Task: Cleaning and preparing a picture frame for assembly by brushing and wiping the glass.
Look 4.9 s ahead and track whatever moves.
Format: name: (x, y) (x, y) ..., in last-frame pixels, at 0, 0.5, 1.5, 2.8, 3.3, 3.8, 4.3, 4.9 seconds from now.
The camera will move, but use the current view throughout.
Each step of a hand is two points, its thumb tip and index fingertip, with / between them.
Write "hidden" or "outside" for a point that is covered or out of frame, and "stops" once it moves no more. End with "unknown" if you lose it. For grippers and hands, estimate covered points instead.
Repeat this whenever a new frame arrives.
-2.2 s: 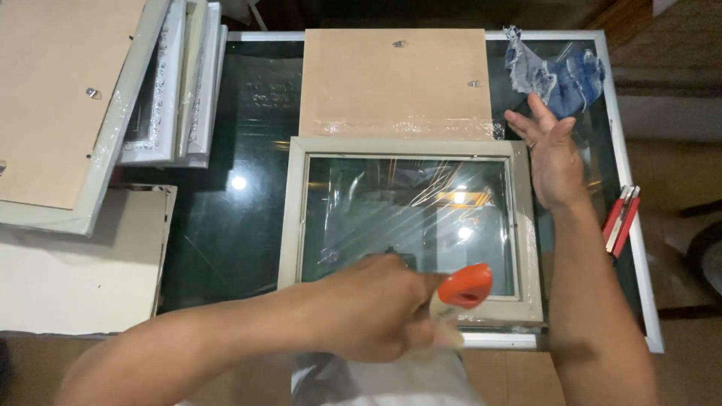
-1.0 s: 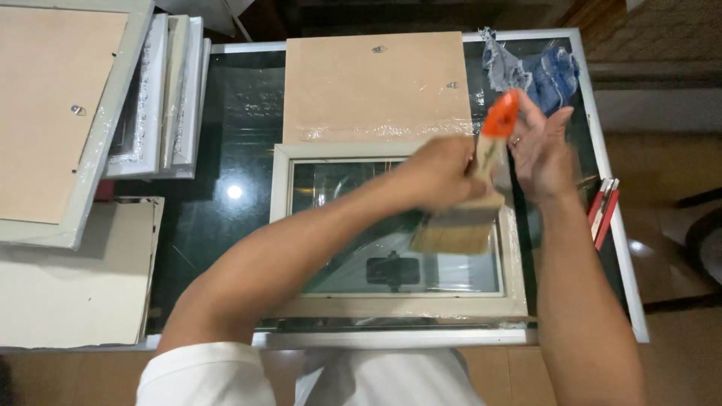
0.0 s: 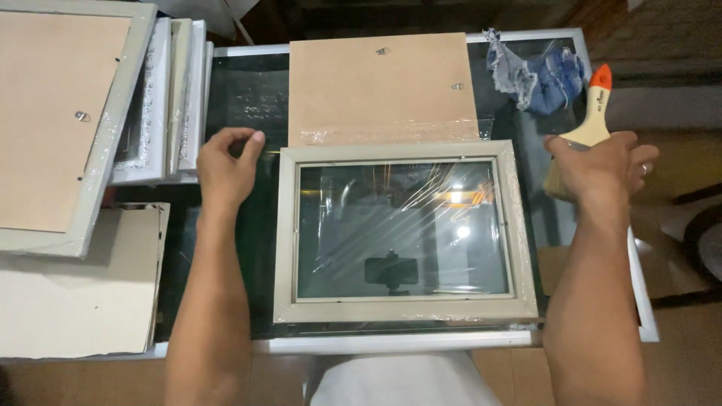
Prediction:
wide paintbrush with orange-tipped handle: (588, 135) (550, 120) (545, 142) (463, 177) (457, 233) (343, 285) (585, 263) (535, 96)
left hand: (257, 140)/(252, 138) (281, 155)/(277, 155) (283, 154)/(284, 154) (281, 151)/(281, 156) stops
right hand: (552, 142)/(613, 147) (520, 139)/(565, 95) (524, 197)/(538, 137) (443, 232)/(445, 184) (434, 276)/(440, 219) (320, 342)/(310, 266) (574, 299)/(566, 250) (516, 116)/(517, 87)

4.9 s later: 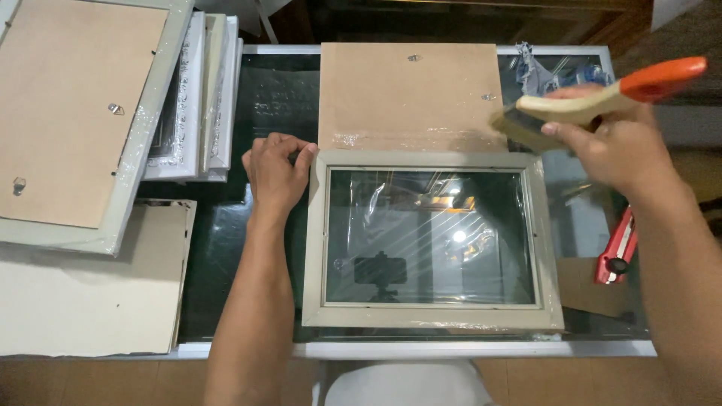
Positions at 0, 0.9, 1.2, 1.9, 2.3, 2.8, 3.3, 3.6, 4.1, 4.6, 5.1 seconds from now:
wide paintbrush with orange-tipped handle: (575, 109) (433, 288) (454, 113) (380, 139) (338, 314) (342, 237) (384, 122) (399, 317) (433, 144) (468, 187) (507, 320)
right hand: (554, 128)/(556, 99) (440, 304)/(431, 289) (436, 138)/(437, 109) (375, 147)/(368, 135) (354, 333)/(334, 315) (351, 247)/(332, 229) (378, 139)/(374, 121) (427, 316)/(379, 300) (435, 159)/(423, 143) (466, 206)/(463, 193) (502, 341)/(484, 335)

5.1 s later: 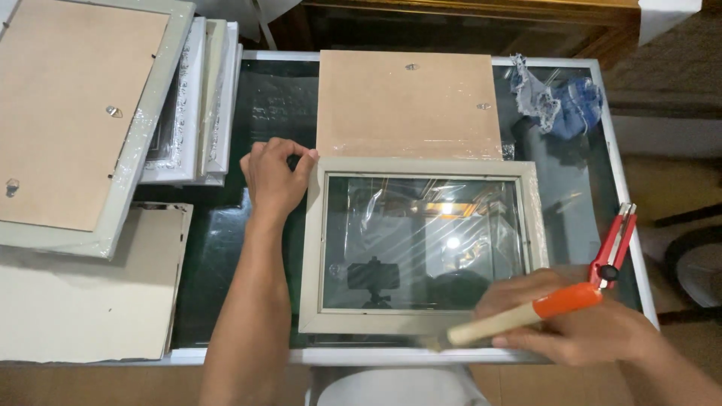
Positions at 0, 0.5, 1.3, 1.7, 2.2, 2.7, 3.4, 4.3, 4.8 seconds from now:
wide paintbrush with orange-tipped handle: (502, 323) (508, 178) (555, 126) (360, 157) (626, 176) (359, 217) (592, 214) (556, 276) (539, 264)
right hand: (497, 343)/(480, 337) (498, 184)/(493, 170) (531, 134)/(546, 94) (343, 166)/(346, 140) (600, 172)/(612, 152) (334, 232)/(342, 197) (581, 220)/(581, 200) (542, 279)/(541, 255) (555, 277)/(533, 263)

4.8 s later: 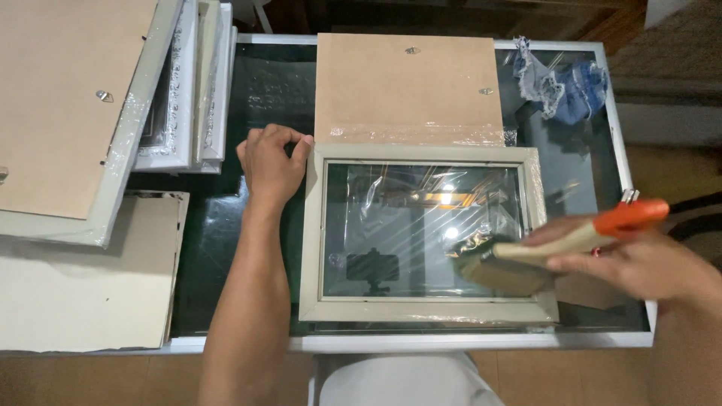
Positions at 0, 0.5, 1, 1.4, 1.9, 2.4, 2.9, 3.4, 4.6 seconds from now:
wide paintbrush with orange-tipped handle: (541, 250) (503, 275) (465, 249) (437, 139) (376, 198) (545, 87) (600, 155) (586, 156) (586, 156)
frayed blue denim rag: (562, 86) (562, 86) (562, 86) (562, 86) (562, 86) (562, 86) (562, 86) (551, 71) (437, 190)
left hand: (306, 141)/(303, 147) (306, 142)/(305, 147) (307, 142)/(305, 147) (307, 142)/(304, 146) (309, 141)/(307, 145) (308, 140)/(305, 144) (306, 140)/(304, 144) (304, 138)/(300, 131) (435, 233)/(410, 181)
right hand: (557, 263)/(535, 249) (513, 298)/(486, 287) (478, 269)/(450, 256) (441, 152)/(430, 136) (390, 212)/(372, 202) (557, 80)/(566, 56) (613, 139)/(628, 127) (572, 88)/(569, 95) (463, 181)/(455, 208)

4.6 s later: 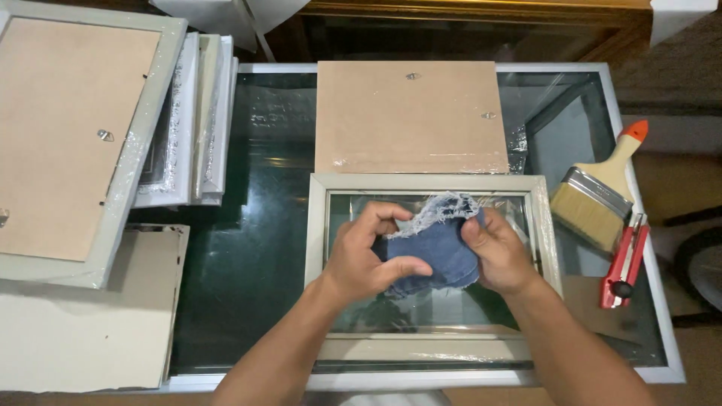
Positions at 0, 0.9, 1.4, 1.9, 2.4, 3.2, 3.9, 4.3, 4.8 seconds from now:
frayed blue denim rag: (434, 248) (433, 242) (427, 239) (429, 247) (513, 230) (380, 237) (345, 263) (456, 268) (445, 294)
left hand: (437, 274)/(411, 219) (445, 266)/(431, 219) (436, 243)/(407, 251) (427, 233)/(415, 243) (320, 174)/(317, 167) (321, 171)/(315, 174) stops
right hand: (466, 217)/(459, 244) (442, 251)/(440, 250) (441, 228)/(427, 200) (445, 216)/(444, 179) (528, 195)/(529, 192) (395, 226)/(396, 212) (365, 255)/(355, 234) (481, 255)/(483, 239) (467, 281)/(466, 267)

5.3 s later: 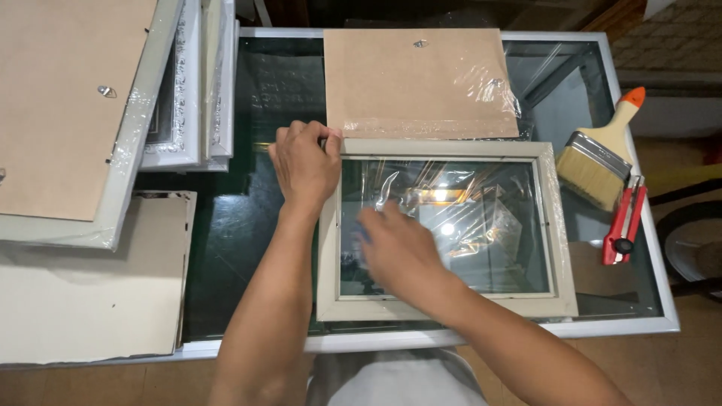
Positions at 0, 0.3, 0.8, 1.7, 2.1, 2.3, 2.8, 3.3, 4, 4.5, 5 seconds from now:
frayed blue denim rag: (361, 233) (475, 213) (355, 195) (361, 181) (487, 181) (380, 177) (519, 183) (368, 180) (351, 171) (476, 182) (422, 185)
right hand: (364, 236)/(363, 221) (478, 213)/(476, 199) (359, 200)/(362, 188) (378, 180)/(376, 166) (492, 179)/(504, 170) (387, 183)/(388, 159) (526, 176)/(536, 166) (375, 183)/(377, 165) (360, 180)/(362, 164) (480, 174)/(488, 167) (435, 185)/(433, 172)

